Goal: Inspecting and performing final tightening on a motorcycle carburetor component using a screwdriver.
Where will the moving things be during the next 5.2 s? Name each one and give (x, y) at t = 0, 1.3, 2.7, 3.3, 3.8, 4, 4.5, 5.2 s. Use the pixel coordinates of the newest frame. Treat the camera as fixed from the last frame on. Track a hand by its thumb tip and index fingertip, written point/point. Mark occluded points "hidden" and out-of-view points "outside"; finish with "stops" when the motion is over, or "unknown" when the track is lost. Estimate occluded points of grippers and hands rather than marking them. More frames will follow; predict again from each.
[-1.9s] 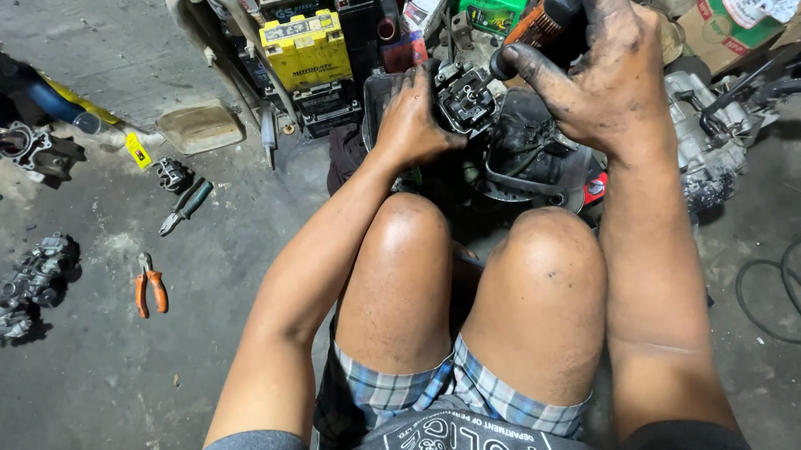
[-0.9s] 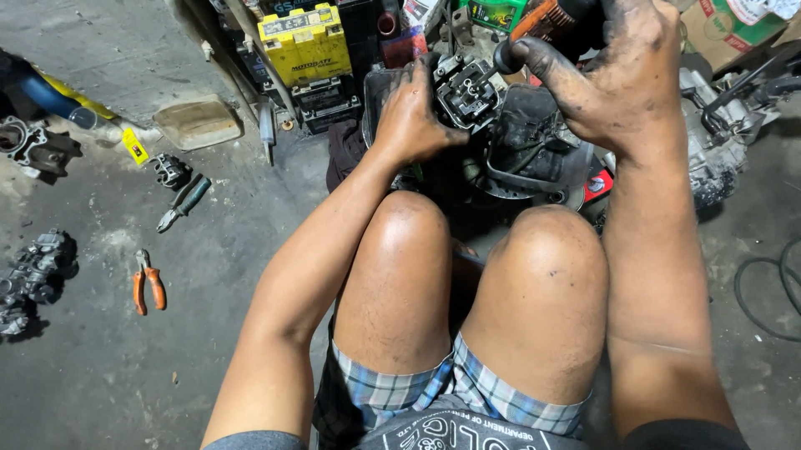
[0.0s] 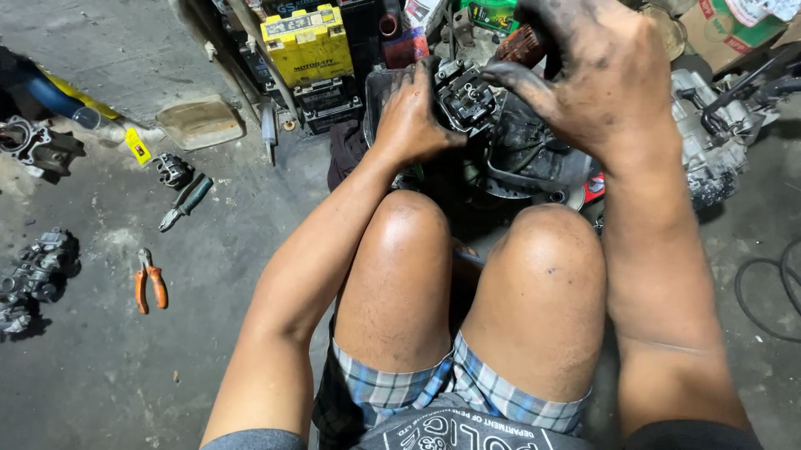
orange and black screwdriver: (521, 48) (532, 46) (528, 53) (524, 58) (525, 60) (529, 57) (542, 56) (535, 73)
right hand: (484, 69)/(536, 7) (501, 54)/(542, 9) (493, 58)/(547, 25) (503, 70)/(539, 13) (497, 74)/(538, 12) (480, 57)/(547, 17) (510, 39)/(551, 14) (506, 75)/(528, 44)

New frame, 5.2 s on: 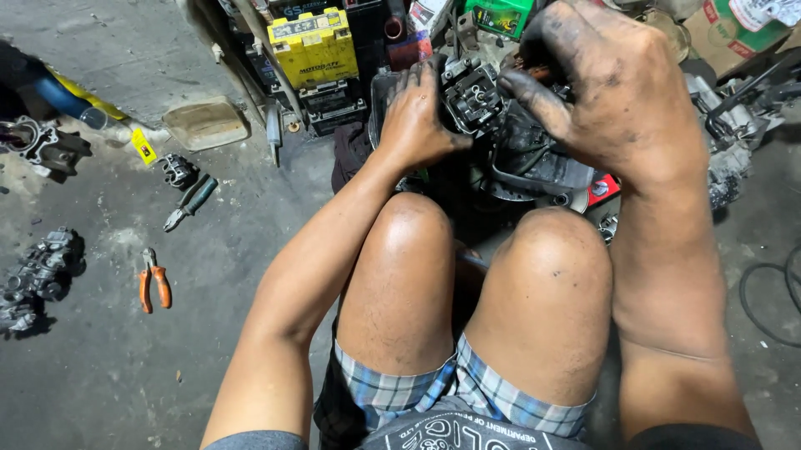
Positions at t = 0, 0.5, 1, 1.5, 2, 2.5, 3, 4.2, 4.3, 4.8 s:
orange and black screwdriver: (541, 72) (533, 77) (669, 4) hidden hidden hidden hidden hidden hidden hidden
metal carburetor body: (472, 98) (473, 96) (471, 90) (469, 84) (462, 80) (460, 82) (469, 83) (554, 84) (544, 84) (510, 83)
left hand: (474, 144)/(429, 50) (474, 143)/(428, 50) (471, 139)/(425, 46) (470, 129)/(428, 36) (469, 126)/(422, 37) (466, 134)/(417, 45) (469, 132)/(425, 43) (549, 93)/(486, 31) (542, 80)/(491, 44) (488, 62)/(495, 52)
right hand: (512, 74)/(533, 43) (534, 98)/(536, 51) outside (514, 112)/(515, 103) (476, 133)/(495, 144) (479, 144)/(483, 142) (544, 60)/(539, 58) (572, 121)/(583, 59) (555, 112)/(576, 58) (566, 124)/(594, 89)

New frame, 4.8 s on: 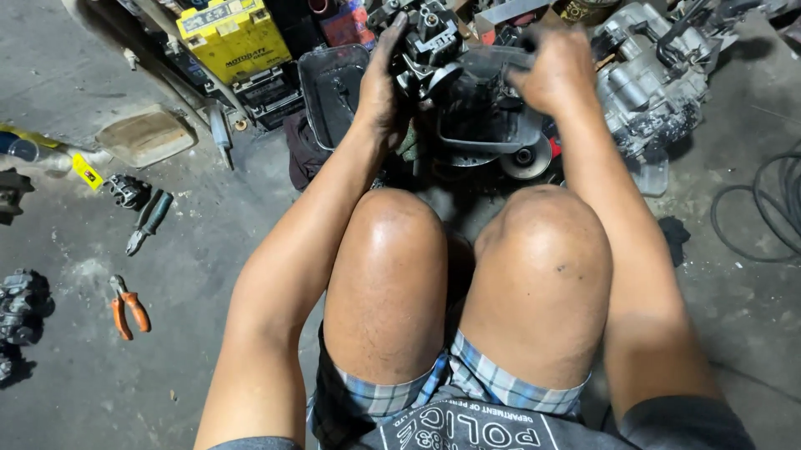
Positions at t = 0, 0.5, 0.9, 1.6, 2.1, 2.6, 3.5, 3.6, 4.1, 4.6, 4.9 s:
metal carburetor body: (428, 44) (438, 52) (433, 54) (434, 61) (431, 62) (425, 61) (414, 62) (414, 63) (415, 60) (403, 31) (402, 29)
silver float bowl cover: hidden (507, 77) (522, 37) (506, 22) (494, 16) (448, 51) (442, 48) (441, 52) (442, 51) (451, 41) (452, 25)
left hand: (395, 25)/(409, 12) (407, 29)/(422, 22) (406, 33)/(414, 22) (406, 37)/(418, 30) (396, 41)/(406, 46) (400, 45)/(411, 46) (392, 40)/(405, 34) (392, 42)/(408, 35) (390, 45)/(408, 36) (401, 42)/(353, 24) (379, 38)/(352, 27)
right hand: (502, 78)/(526, 36) (530, 109)/(524, 104) (539, 37)/(538, 30) (533, 27)/outside (505, 46)/outside (457, 75)/(455, 15) (452, 60)/(458, 13) (449, 67)/(457, 18) (450, 68)/(456, 20) (434, 71)/(462, 0) (436, 72)/outside

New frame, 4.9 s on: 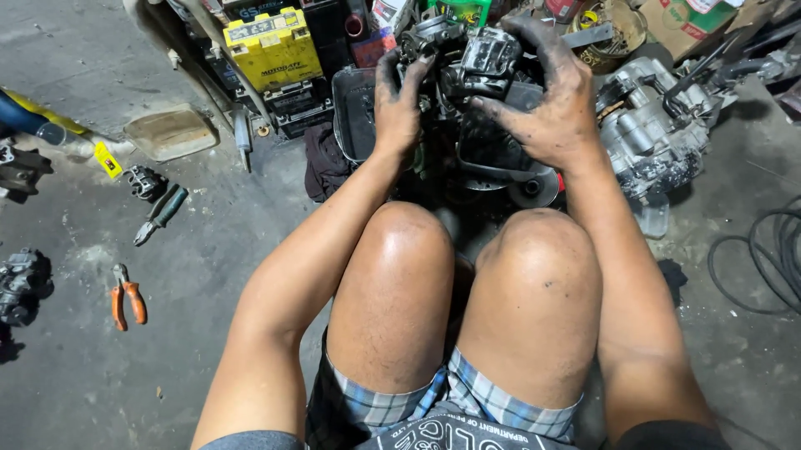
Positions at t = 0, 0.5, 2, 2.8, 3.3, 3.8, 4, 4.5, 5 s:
metal carburetor body: (438, 58) (445, 93) (443, 86) (436, 86) (436, 86) (436, 73) (436, 73) (415, 77) (392, 72)
silver float bowl cover: (489, 59) (475, 92) (478, 75) (465, 79) (455, 85) (456, 72) (450, 68) (412, 49) (388, 58)
left hand: (418, 64)/(392, 52) (429, 65)/(425, 69) (424, 62)/(431, 58) (420, 63)/(428, 56) (416, 65)/(427, 55) (439, 75)/(413, 58) (447, 76)/(420, 59) (390, 55)/(409, 49) (353, 58)/(381, 44)
right hand: (472, 98)/(508, 24) (512, 115)/(466, 61) (476, 110)/(487, 9) (465, 115)/(468, 21) (462, 118)/(460, 29) (464, 113)/(470, 20) (459, 111)/(463, 20) (500, 113)/(514, 112) (510, 117)/(503, 118)

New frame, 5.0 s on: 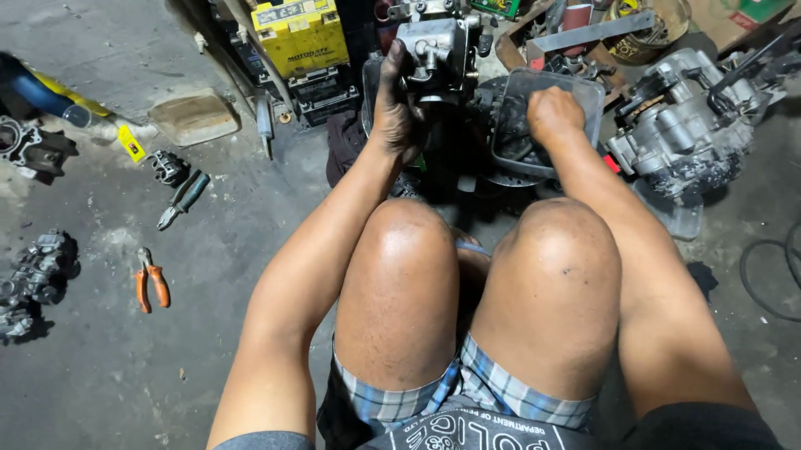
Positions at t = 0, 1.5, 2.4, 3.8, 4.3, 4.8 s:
metal carburetor body: (436, 65) (434, 64) (436, 65) (418, 56) stops
silver float bowl cover: (432, 50) (438, 80) (450, 85) (420, 61) stops
left hand: (397, 50)/(424, 34) (423, 94)/(380, 48) (450, 101)/(398, 23) (404, 75)/(383, 39) (402, 74)/(388, 42) (394, 77)/(386, 42)
right hand: (546, 112)/(537, 112) (475, 53)/(473, 49) (476, 65)/(488, 58) (475, 97)/(464, 84) (467, 110)/(459, 97) (477, 97)/(468, 61)

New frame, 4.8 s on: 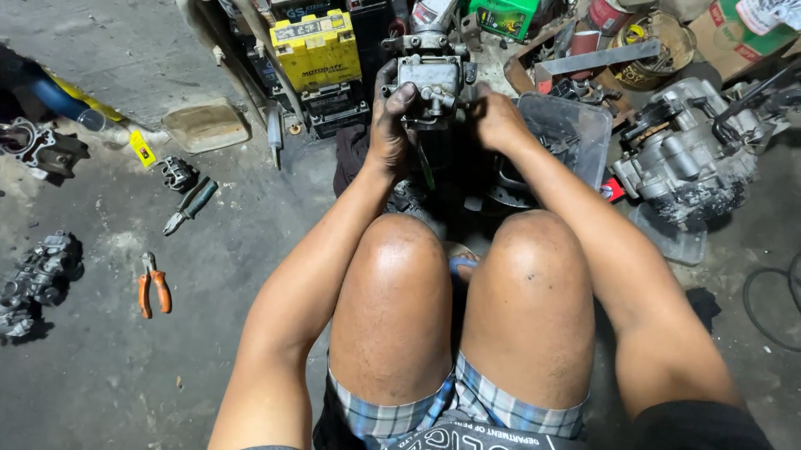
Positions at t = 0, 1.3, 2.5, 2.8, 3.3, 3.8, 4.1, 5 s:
orange and black screwdriver: hidden (505, 58) (501, 64) (502, 63) (497, 50) (496, 33) (497, 46) (596, 52)
metal carburetor body: (431, 77) (476, 135) (473, 153) (471, 154) (480, 139) (480, 132) (479, 128) (443, 67)
silver float bowl cover: (428, 81) (450, 146) (453, 169) (452, 170) (458, 154) (461, 148) (456, 140) (455, 79)
left hand: (406, 95)/(400, 62) (429, 133)/(463, 109) (440, 157)/(456, 112) (441, 159)/(454, 112) (441, 143)/(473, 107) (447, 136)/(477, 97) (441, 129)/(473, 100) (451, 86)/(409, 35)
right hand: (486, 117)/(477, 81) (510, 22)/(500, 30) (520, 21)/(524, 24) (536, 11)/(535, 16) (489, 50)/(501, 41) (503, 3)/outside outside/(490, 9) (584, 71)/(606, 28)

